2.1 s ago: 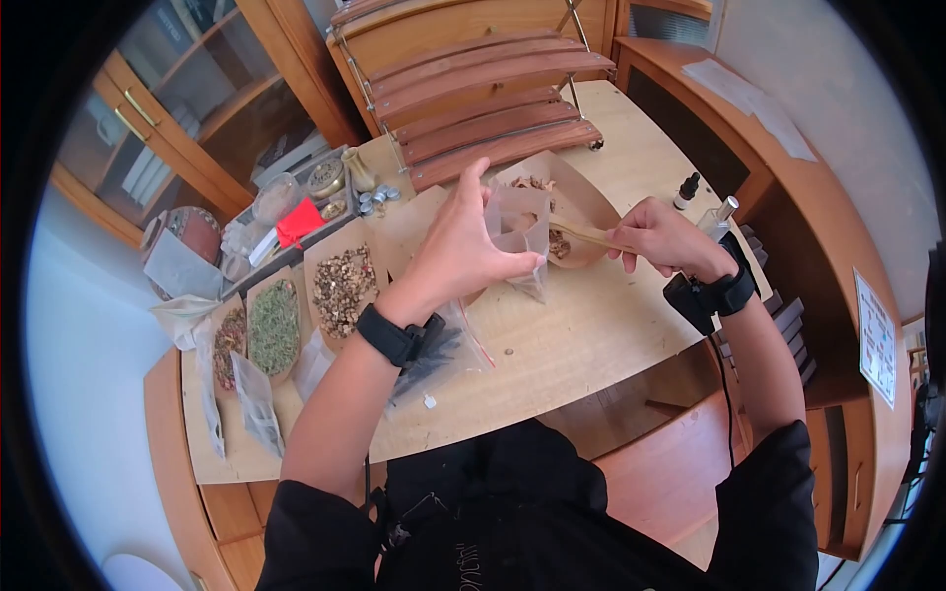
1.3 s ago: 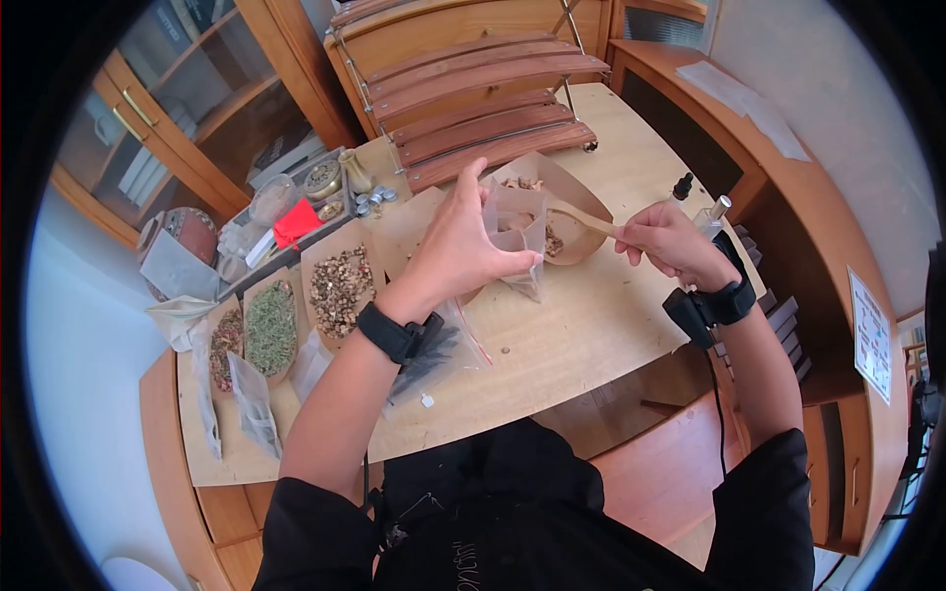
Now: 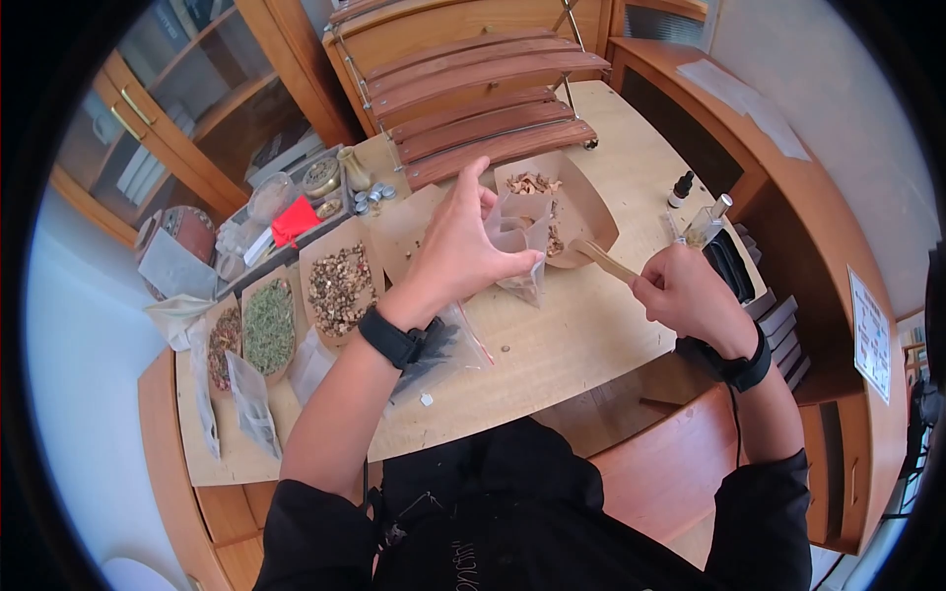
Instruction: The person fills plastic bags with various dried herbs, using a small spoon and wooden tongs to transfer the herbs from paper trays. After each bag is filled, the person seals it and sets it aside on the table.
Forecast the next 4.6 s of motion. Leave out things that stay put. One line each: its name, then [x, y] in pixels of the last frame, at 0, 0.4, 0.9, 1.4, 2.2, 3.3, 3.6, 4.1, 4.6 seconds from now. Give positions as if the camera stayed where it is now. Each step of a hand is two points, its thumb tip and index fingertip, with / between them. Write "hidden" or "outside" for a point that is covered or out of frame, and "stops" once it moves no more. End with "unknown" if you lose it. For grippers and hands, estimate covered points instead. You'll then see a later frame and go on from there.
wooden tongs: [610, 264] [580, 211] [577, 218] [595, 199] [584, 240] [651, 166] [618, 211] [598, 249] [556, 232]
plastic bag of tan herb chips: [522, 244] [521, 242] [523, 242] [522, 242] [525, 244] [542, 233] [538, 196] [458, 168] [465, 186]
left hand: [535, 258]/[482, 163] [534, 260]/[482, 164] [542, 263]/[487, 166] [542, 264]/[485, 170] [551, 264]/[498, 165] [500, 193]/[504, 197] [481, 155]/[486, 155] [392, 134]/[400, 133] [400, 151]/[407, 149]
right hand: [639, 282]/[654, 301] [608, 219]/[627, 241] [599, 228]/[612, 249] [641, 225]/[645, 251] [633, 259]/[657, 269] [679, 190]/[673, 216] [644, 218]/[651, 242] [629, 270]/[645, 289] [589, 259]/[606, 265]

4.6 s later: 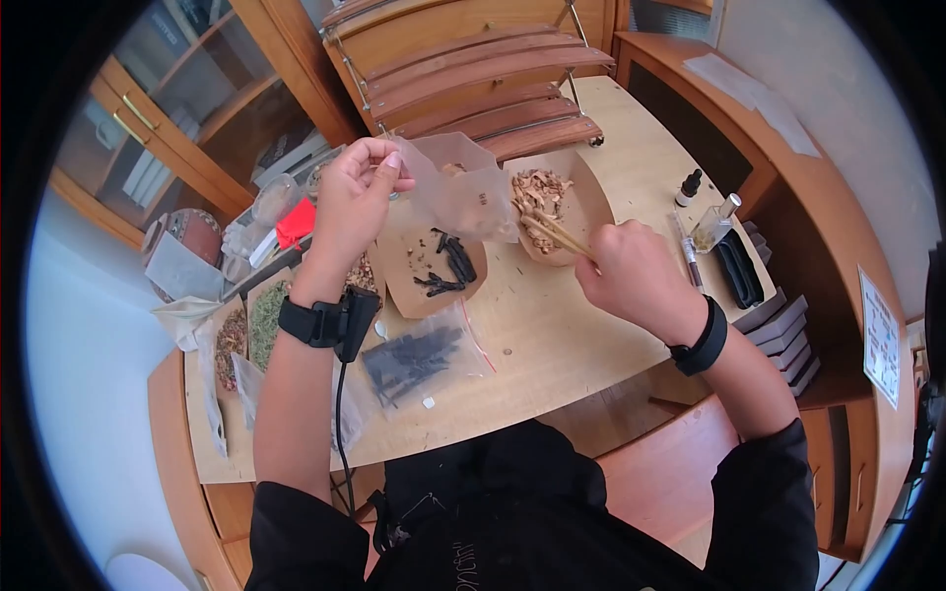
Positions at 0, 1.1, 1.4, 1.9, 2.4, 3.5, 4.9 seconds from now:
wooden tongs: [559, 233] [600, 190] [574, 242] [596, 222] [578, 230] [605, 271] [566, 200]
plastic bag of tan herb chips: [464, 188] [516, 239] [517, 244] [513, 259] [521, 268] [537, 266] [540, 290]
left hand: [397, 153]/[405, 151] [470, 192]/[473, 196] [472, 191]/[475, 196] [473, 207]/[478, 210] [482, 215]/[487, 217] [488, 212]/[491, 213] [496, 243]/[503, 246]
right hand: [593, 261]/[609, 267] [640, 236]/[655, 267] [625, 283]/[643, 298] [622, 233]/[630, 263] [599, 237]/[610, 262] [653, 304]/[685, 322] [598, 223]/[600, 215]

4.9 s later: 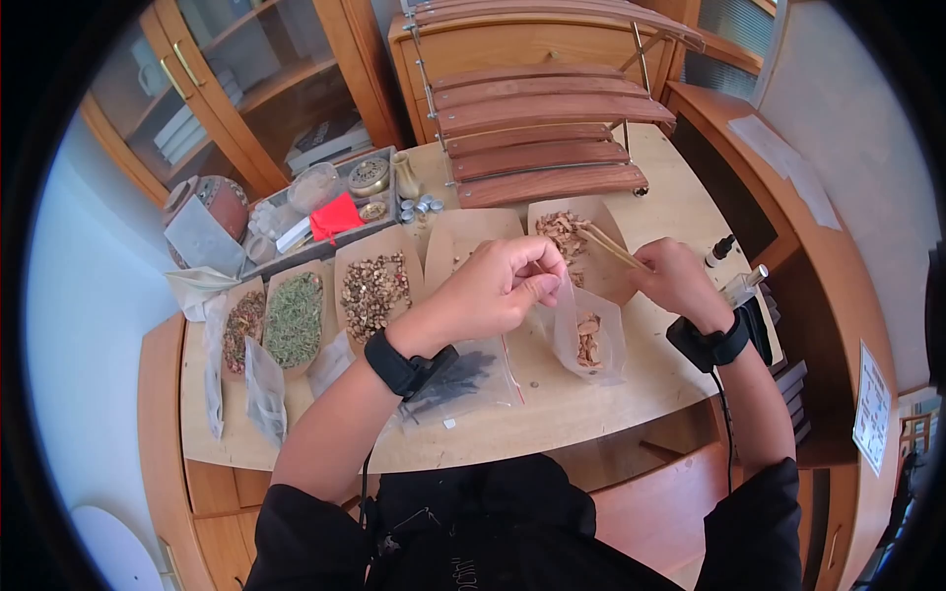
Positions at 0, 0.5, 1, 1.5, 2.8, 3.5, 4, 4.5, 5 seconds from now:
wooden tongs: [610, 247] [598, 247] [600, 243] [594, 248] [634, 295] [579, 279] [580, 274] [622, 271] [635, 356]
plastic bag of tan herb chips: [585, 334] [577, 335] [565, 338] [561, 349] [555, 357] [562, 357] [568, 361] [567, 342] [564, 339]
left hand: [552, 282]/[557, 287] [539, 284]/[542, 287] [535, 285]/[539, 287] [539, 287]/[538, 292] [535, 299]/[532, 300] [538, 302]/[537, 305] [543, 305]/[544, 310] [536, 292]/[540, 297] [530, 287]/[536, 290]
right hand: [637, 274]/[639, 266] [617, 279]/[623, 278] [621, 257]/[626, 266] [622, 263]/[627, 264] [663, 306]/[667, 318] [607, 303]/[621, 300] [609, 300]/[623, 302] [660, 301]/[668, 309] [685, 383]/[691, 381]

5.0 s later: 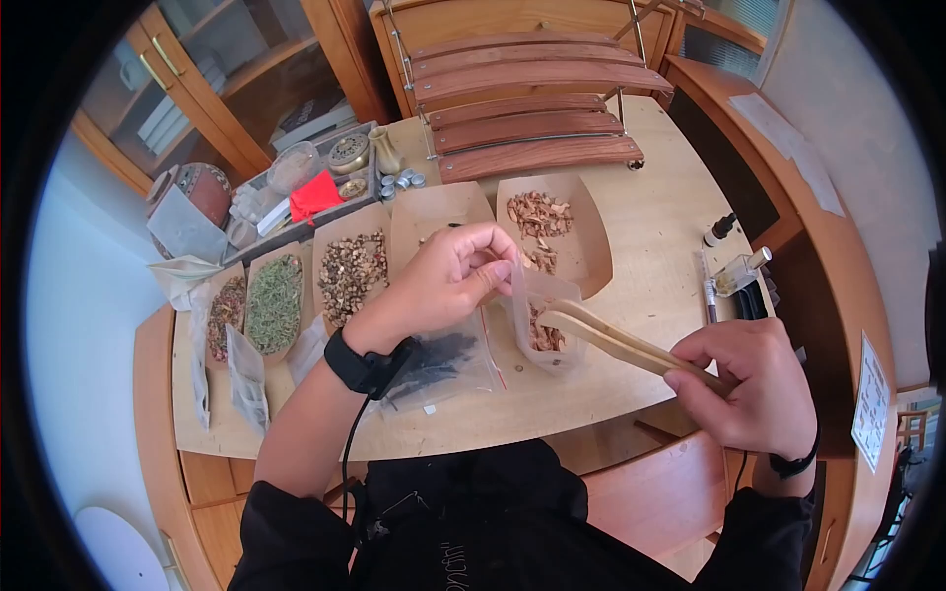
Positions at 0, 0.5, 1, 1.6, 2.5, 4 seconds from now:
wooden tongs: [624, 344] [580, 237] [576, 236] [566, 231] [634, 308] [585, 220]
right hand: [679, 377]/[686, 375] [617, 256]/[635, 259] [611, 257]/[621, 256] [600, 252]/[613, 253] [683, 335]/[692, 330] [618, 231]/[624, 240]

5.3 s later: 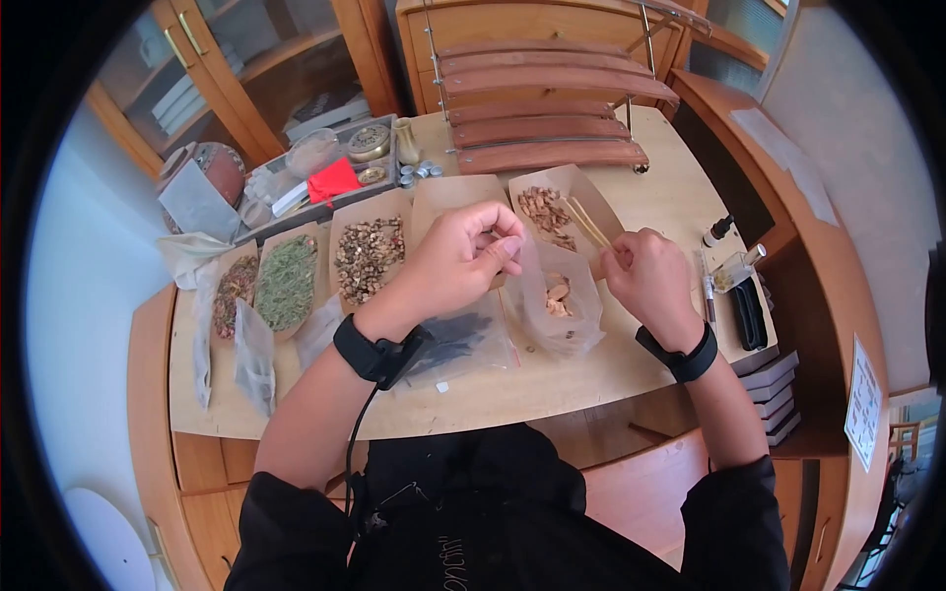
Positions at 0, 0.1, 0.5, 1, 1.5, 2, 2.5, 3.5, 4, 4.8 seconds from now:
wooden tongs: [590, 226] [589, 227] [600, 233] [625, 346] [605, 371] [605, 371] [605, 371] [605, 371] [605, 371] hidden
plastic bag of tan herb chips: [560, 298] [563, 297] [567, 311] [555, 316] [550, 296] [556, 316] [559, 321] [544, 350] stops
left hand: [518, 242]/[518, 249] [521, 244]/[519, 249] [523, 259]/[527, 261] [509, 245]/[515, 246] [495, 234]/[499, 239] [541, 254]/[538, 260] [555, 257]/[558, 251] [247, 279]/[246, 278] [174, 351]/[174, 347] [192, 357]/[196, 359]
right hand: [609, 255]/[622, 261] [608, 255]/[621, 261] [619, 271]/[627, 272] [613, 350]/[617, 336] [620, 341]/[610, 313] [568, 366]/[589, 334] [575, 347]/[578, 348] [591, 268]/[598, 294] [250, 296]/[269, 291] [201, 292]/[207, 297]

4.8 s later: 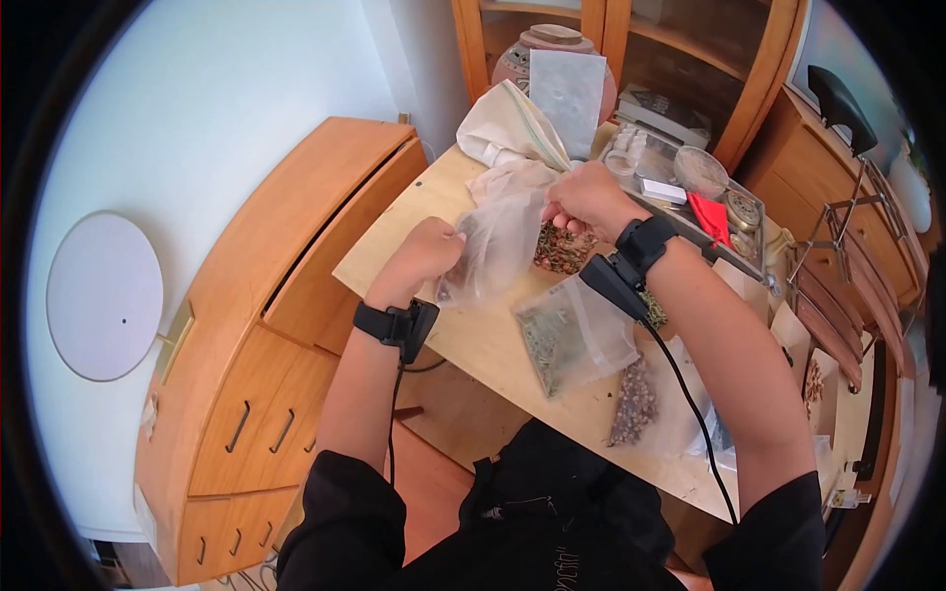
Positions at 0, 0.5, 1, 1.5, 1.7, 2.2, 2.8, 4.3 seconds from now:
plastic bag of dried flower petals: [491, 245] [493, 243] [507, 223] [510, 205] [505, 202] [513, 199] [511, 204] [520, 210]
left hand: [469, 241]/[459, 242] [460, 196]/[480, 231] [473, 185]/[499, 194] [464, 171]/[495, 179] [464, 172]/[493, 177] [466, 164]/[494, 170] [472, 153]/[488, 172] [513, 156]/[508, 163]
right hand: [547, 193]/[548, 203] [523, 162]/[521, 178] [572, 137]/[574, 145] [589, 128]/[577, 139] [588, 119]/[573, 132] [579, 123]/[562, 136] [596, 208]/[593, 207] [573, 155]/[560, 131]

